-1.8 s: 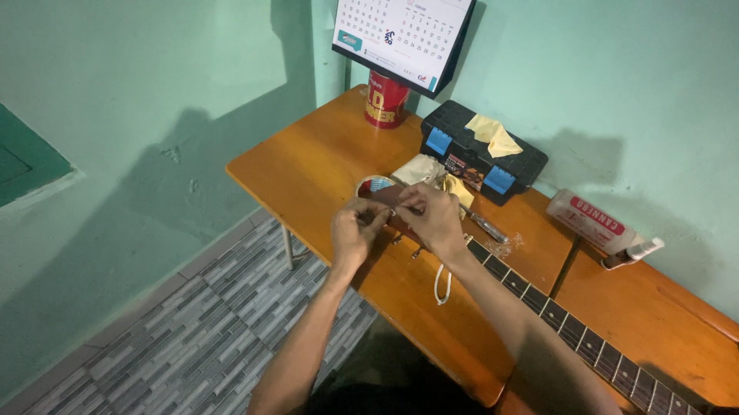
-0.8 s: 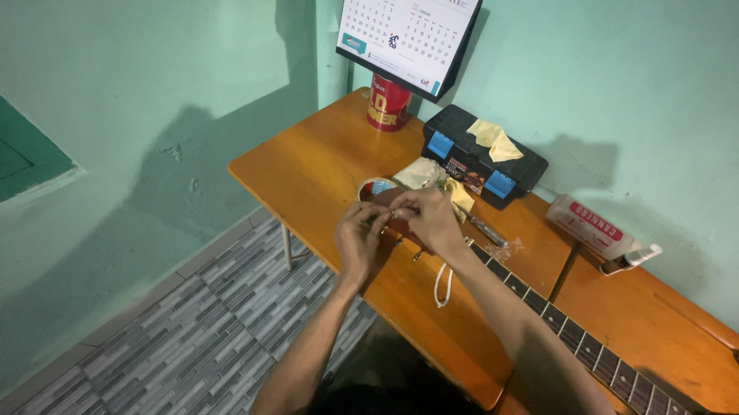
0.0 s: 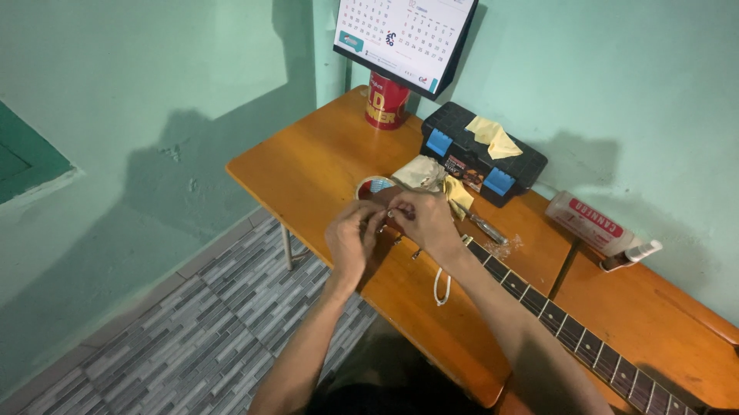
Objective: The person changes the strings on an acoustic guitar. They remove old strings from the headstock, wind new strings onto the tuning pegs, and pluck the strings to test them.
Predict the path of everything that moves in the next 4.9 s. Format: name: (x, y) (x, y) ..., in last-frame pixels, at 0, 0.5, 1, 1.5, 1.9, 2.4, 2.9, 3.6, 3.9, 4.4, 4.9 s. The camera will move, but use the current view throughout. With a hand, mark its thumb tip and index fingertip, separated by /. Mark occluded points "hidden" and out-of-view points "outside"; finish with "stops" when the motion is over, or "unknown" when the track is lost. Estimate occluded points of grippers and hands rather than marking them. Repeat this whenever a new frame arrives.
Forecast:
left hand: (384, 211)/(386, 211) (387, 218)/(385, 212) (387, 214)/(385, 212) (386, 218)/(386, 217) (387, 214)/(386, 212) (388, 213)/(384, 208) (391, 216)/(399, 210) (369, 207)/(380, 188) (382, 220)/(396, 203) (537, 314)/(566, 308) (582, 360)/(590, 345)
right hand: (393, 212)/(390, 205) (393, 208)/(391, 202) (393, 207)/(389, 205) (394, 212)/(391, 206) (392, 207)/(390, 206) (401, 195)/(398, 192) (423, 193)/(423, 192) (456, 251)/(467, 213) (470, 286)/(484, 224) (523, 348)/(547, 296) outside

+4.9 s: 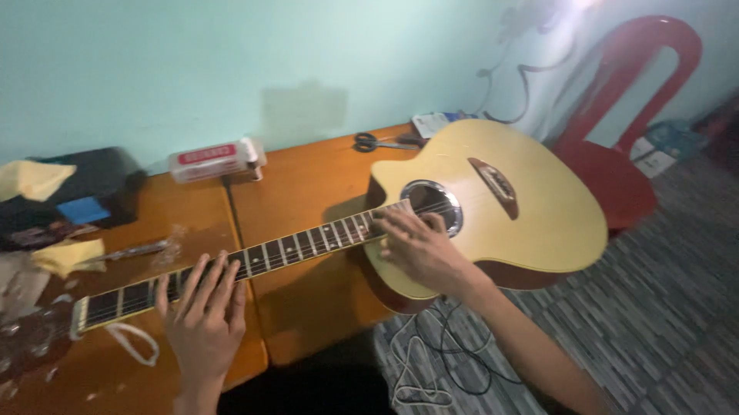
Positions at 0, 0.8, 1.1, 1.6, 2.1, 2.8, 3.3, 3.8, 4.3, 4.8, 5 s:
thin metal guitar string: hidden hidden hidden hidden hidden hidden hidden (421, 151) (413, 146) (422, 123) (438, 132)
left hand: (242, 281)/(237, 266) (262, 273)/(261, 258) (264, 271)/(262, 257) (264, 273)/(262, 257) (264, 274)/(260, 258) (265, 274)/(262, 257) (303, 254)/(300, 237) (483, 214)/(481, 182) (471, 185)/(458, 167) (461, 174)/(451, 170) (454, 166)/(444, 151)
right hand: (386, 259)/(371, 239) (498, 193)/(498, 181) (492, 178)/(497, 175) (498, 173)/(498, 174) (505, 172)/(504, 172) (494, 173)/(498, 174) (489, 159)/(492, 163) (500, 177)/(499, 161) (496, 177)/(496, 160) (492, 139)/(487, 139) (480, 104)/(472, 117)

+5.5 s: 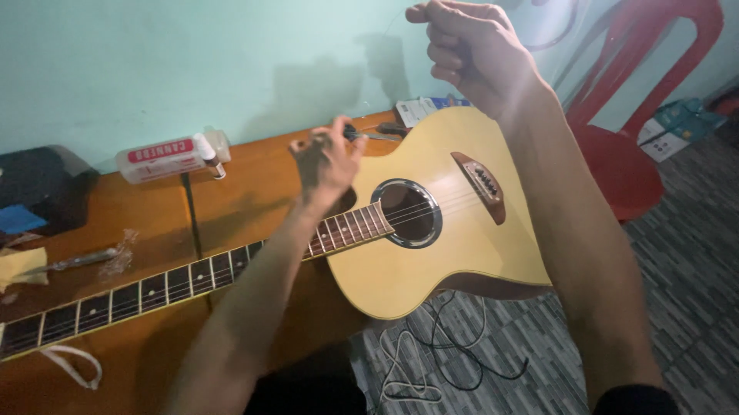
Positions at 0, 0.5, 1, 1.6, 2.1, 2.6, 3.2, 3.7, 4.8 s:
thin metal guitar string: (389, 46) (234, 88) (139, 150) (94, 174) (103, 160) (167, 150) (62, 152) (55, 163) (184, 143)
left hand: (367, 135)/(350, 125) (188, 138)/(169, 76) (140, 174)/(154, 151) (108, 191)/(103, 217) (54, 184)/(36, 164) (163, 174)/(161, 157) outside/(20, 146) (16, 168)/(22, 150) (165, 167)/(191, 153)
right hand: (426, 6)/(409, 23) (301, 101)/(301, 114) (139, 148)/(149, 156) (108, 178)/(126, 179) (169, 150)/(167, 150) (188, 147)/(181, 143) (117, 159)/(121, 155) (69, 166)/(72, 163) (204, 129)/(191, 124)

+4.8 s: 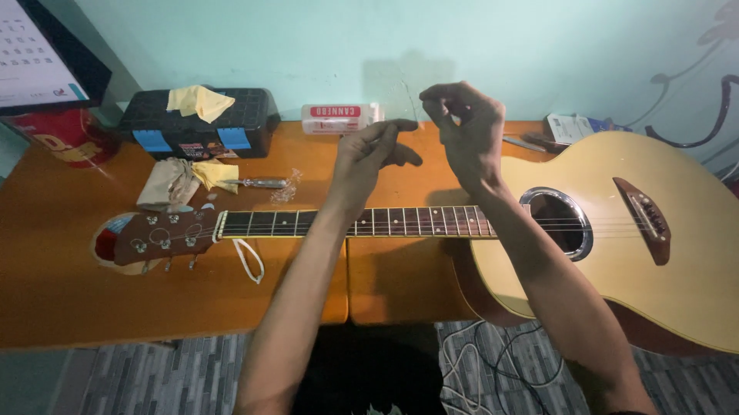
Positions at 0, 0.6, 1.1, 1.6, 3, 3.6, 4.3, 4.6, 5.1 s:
thin metal guitar string: (412, 110) (397, 111) (376, 86) (392, 100) (352, 97) (309, 118) (300, 126) (300, 129) (298, 105)
left hand: (395, 126)/(414, 119) (371, 113)/(389, 113) (335, 104)/(346, 98) (331, 101)/(342, 96) (307, 94)/(326, 81) (283, 109)/(301, 111) (275, 118)/(283, 103) stops
right hand: (428, 102)/(423, 95) (410, 111)/(404, 103) (410, 120)/(406, 111) (501, 72)/(483, 117) (378, 100)/(373, 101) (325, 120)/(328, 127) (325, 133)/(320, 131) (323, 134)/(321, 132) (326, 113)/(318, 113)

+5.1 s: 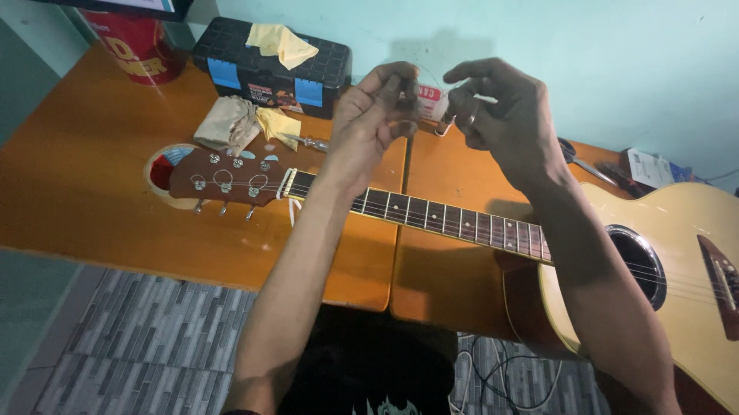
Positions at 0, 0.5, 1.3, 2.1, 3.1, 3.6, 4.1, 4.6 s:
thin metal guitar string: (431, 77) (440, 92) (431, 86) (408, 97) (449, 135) (421, 134) (415, 140) (451, 140)
left hand: (400, 82)/(415, 73) (406, 80)/(420, 71) (389, 78)/(403, 66) (382, 84)/(393, 90) (422, 85)/(433, 59) (397, 92)/(401, 93) (386, 98)/(388, 100) (393, 104)/(400, 104)
right hand: (458, 93)/(447, 92) (469, 76)/(470, 85) (472, 83)/(471, 83) (438, 103)/(436, 102) (501, 127)/(496, 104) (566, 167)/(583, 125) (722, 262)/(729, 260) (585, 173)/(569, 176)

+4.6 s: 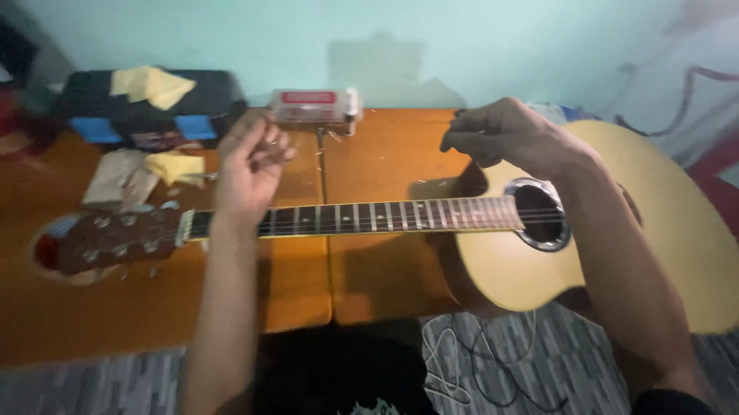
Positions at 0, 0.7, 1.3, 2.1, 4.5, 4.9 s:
thin metal guitar string: (329, 144) (299, 116) (288, 113) (274, 128) (233, 121) (208, 106)
left hand: (263, 123)/(270, 121) (244, 133)/(247, 131) (236, 130)/(242, 126) (244, 126)/(251, 120) (213, 131)/(220, 123) (163, 124)/(180, 105)
right hand: (456, 144)/(448, 150) (428, 93)/(392, 68) outside (438, 170)/(379, 94) (279, 34)/(280, 45) (285, 109)/(289, 102)

